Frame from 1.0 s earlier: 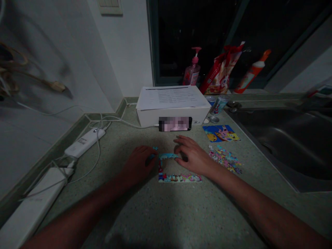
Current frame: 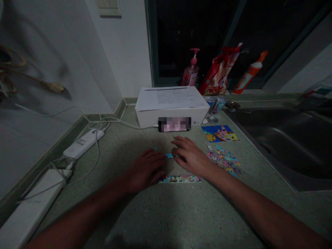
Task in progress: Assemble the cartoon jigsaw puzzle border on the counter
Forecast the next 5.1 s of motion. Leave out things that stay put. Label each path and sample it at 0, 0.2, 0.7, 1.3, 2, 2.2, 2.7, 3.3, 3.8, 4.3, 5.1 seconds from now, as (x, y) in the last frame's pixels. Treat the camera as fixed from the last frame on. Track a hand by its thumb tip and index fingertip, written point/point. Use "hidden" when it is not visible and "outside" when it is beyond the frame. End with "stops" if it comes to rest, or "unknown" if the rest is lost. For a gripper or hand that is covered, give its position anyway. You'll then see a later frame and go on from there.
light blue puzzle piece: (151, 157) (151, 157) (151, 157) (151, 157) (151, 157) (151, 157) (151, 157) (148, 156) (162, 163) (165, 172) (178, 155)
left hand: (163, 172)/(168, 167) (164, 174)/(169, 168) (158, 163)/(162, 160) (148, 154)/(152, 153) (149, 160)/(151, 157) (146, 158)/(152, 157) (149, 160)/(149, 155) (148, 159)/(150, 155) (159, 164)/(159, 162) (163, 169)/(162, 168) (149, 153)/(151, 152)
right hand: (176, 156)/(173, 157) (176, 156)/(172, 157) (184, 148)/(181, 147) (191, 144)/(187, 142) (194, 145)/(189, 143) (193, 146)/(189, 144) (193, 146)/(189, 144) (191, 148)/(187, 145) (170, 170)/(165, 164) (169, 173)/(165, 170) (182, 155)/(178, 153)

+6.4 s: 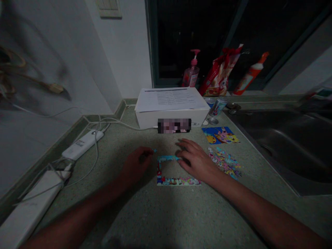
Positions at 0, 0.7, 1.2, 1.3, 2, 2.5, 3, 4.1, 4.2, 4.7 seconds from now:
light blue puzzle piece: (155, 150) (155, 150) (155, 150) (155, 150) (154, 151) (156, 155) (168, 172) (158, 158) stops
left hand: (150, 155)/(152, 154) (148, 155)/(152, 153) (150, 153)/(153, 148) (151, 152)/(154, 149) (150, 153)/(152, 151) (154, 156)/(156, 155) (165, 167)/(163, 164) (156, 159)/(154, 156) stops
right hand: (179, 159)/(176, 157) (178, 158)/(175, 157) (181, 158)/(176, 156) (182, 156)/(178, 155) (191, 147)/(188, 146) (183, 157)/(176, 155) (171, 173)/(165, 167) (187, 147)/(184, 144) stops

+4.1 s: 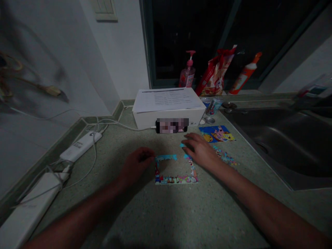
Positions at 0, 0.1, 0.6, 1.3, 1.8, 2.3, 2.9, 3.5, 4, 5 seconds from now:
light blue puzzle piece: (155, 157) (155, 158) (157, 157) (180, 151) (183, 153) (182, 153) (182, 156) stops
left hand: (153, 159)/(152, 155) (154, 159)/(153, 156) (155, 158)/(154, 156) (176, 153)/(178, 152) (178, 152)/(180, 152) (177, 154)/(180, 153) (178, 158)/(182, 156) (179, 158)/(181, 156) (178, 157)/(182, 156) (156, 149)/(159, 149)
right hand: (185, 146)/(182, 144) (183, 147)/(181, 144) (183, 146)/(181, 144) (189, 150)/(189, 153) (189, 152)/(190, 154) (189, 153)/(190, 155) (188, 155)/(188, 156) (189, 155)/(188, 156) (188, 155)/(188, 156) (189, 150)/(187, 151)

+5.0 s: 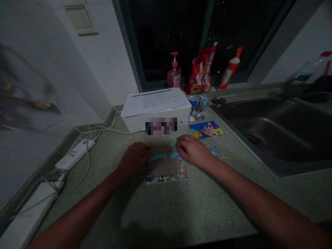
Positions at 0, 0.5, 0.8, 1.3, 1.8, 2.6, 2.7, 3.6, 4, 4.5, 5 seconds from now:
light blue puzzle piece: (172, 145) (172, 145) (172, 145) (171, 146) (168, 152) (167, 156) (167, 156) (169, 155) stops
left hand: (147, 151)/(150, 151) (141, 151)/(145, 149) (141, 151)/(144, 148) (141, 151)/(144, 149) (141, 151)/(145, 149) (141, 152)/(145, 149) (141, 152)/(145, 149) (141, 151)/(145, 150) (144, 153)/(148, 150) (157, 160)/(160, 154) (161, 160)/(165, 156)
right hand: (179, 148)/(177, 149) (174, 145)/(172, 144) (175, 146)/(173, 145) (176, 145)/(174, 147) (172, 149)/(167, 150) (171, 152)/(167, 156) (171, 153)/(167, 156) (174, 152)/(170, 154) (177, 153)/(172, 152) (183, 151)/(180, 155) (181, 152)/(179, 155)

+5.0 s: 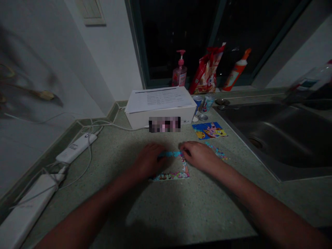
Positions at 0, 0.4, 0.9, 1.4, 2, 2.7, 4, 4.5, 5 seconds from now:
left hand: (164, 158)/(167, 154) (167, 158)/(171, 154) (168, 157)/(173, 153) (168, 157)/(174, 152) (169, 157)/(174, 154) (169, 157)/(174, 155) (168, 157)/(171, 158) (167, 156)/(172, 157) (159, 149)/(164, 149)
right hand: (184, 151)/(182, 154) (184, 151)/(182, 154) (184, 151)/(181, 154) (184, 151)/(181, 153) (184, 152)/(180, 154) (184, 152)/(180, 154) (182, 153)/(179, 156) (180, 154)/(176, 156) (178, 157)/(171, 157)

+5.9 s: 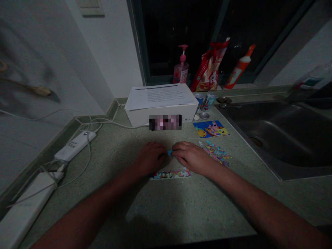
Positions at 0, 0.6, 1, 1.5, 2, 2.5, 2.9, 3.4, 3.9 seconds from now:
left hand: (164, 155)/(167, 156) (139, 149)/(143, 148) (141, 154)/(144, 155) (144, 159)/(147, 160) (144, 160)/(148, 160) (146, 161)/(151, 162) (147, 163)/(150, 164) stops
right hand: (177, 156)/(171, 158) (186, 148)/(179, 147) (186, 148)/(179, 147) (186, 148)/(179, 148) (187, 145)/(181, 144) (192, 155)/(190, 157) (190, 173)/(195, 168) (191, 176)/(195, 170) (192, 176)/(195, 170)

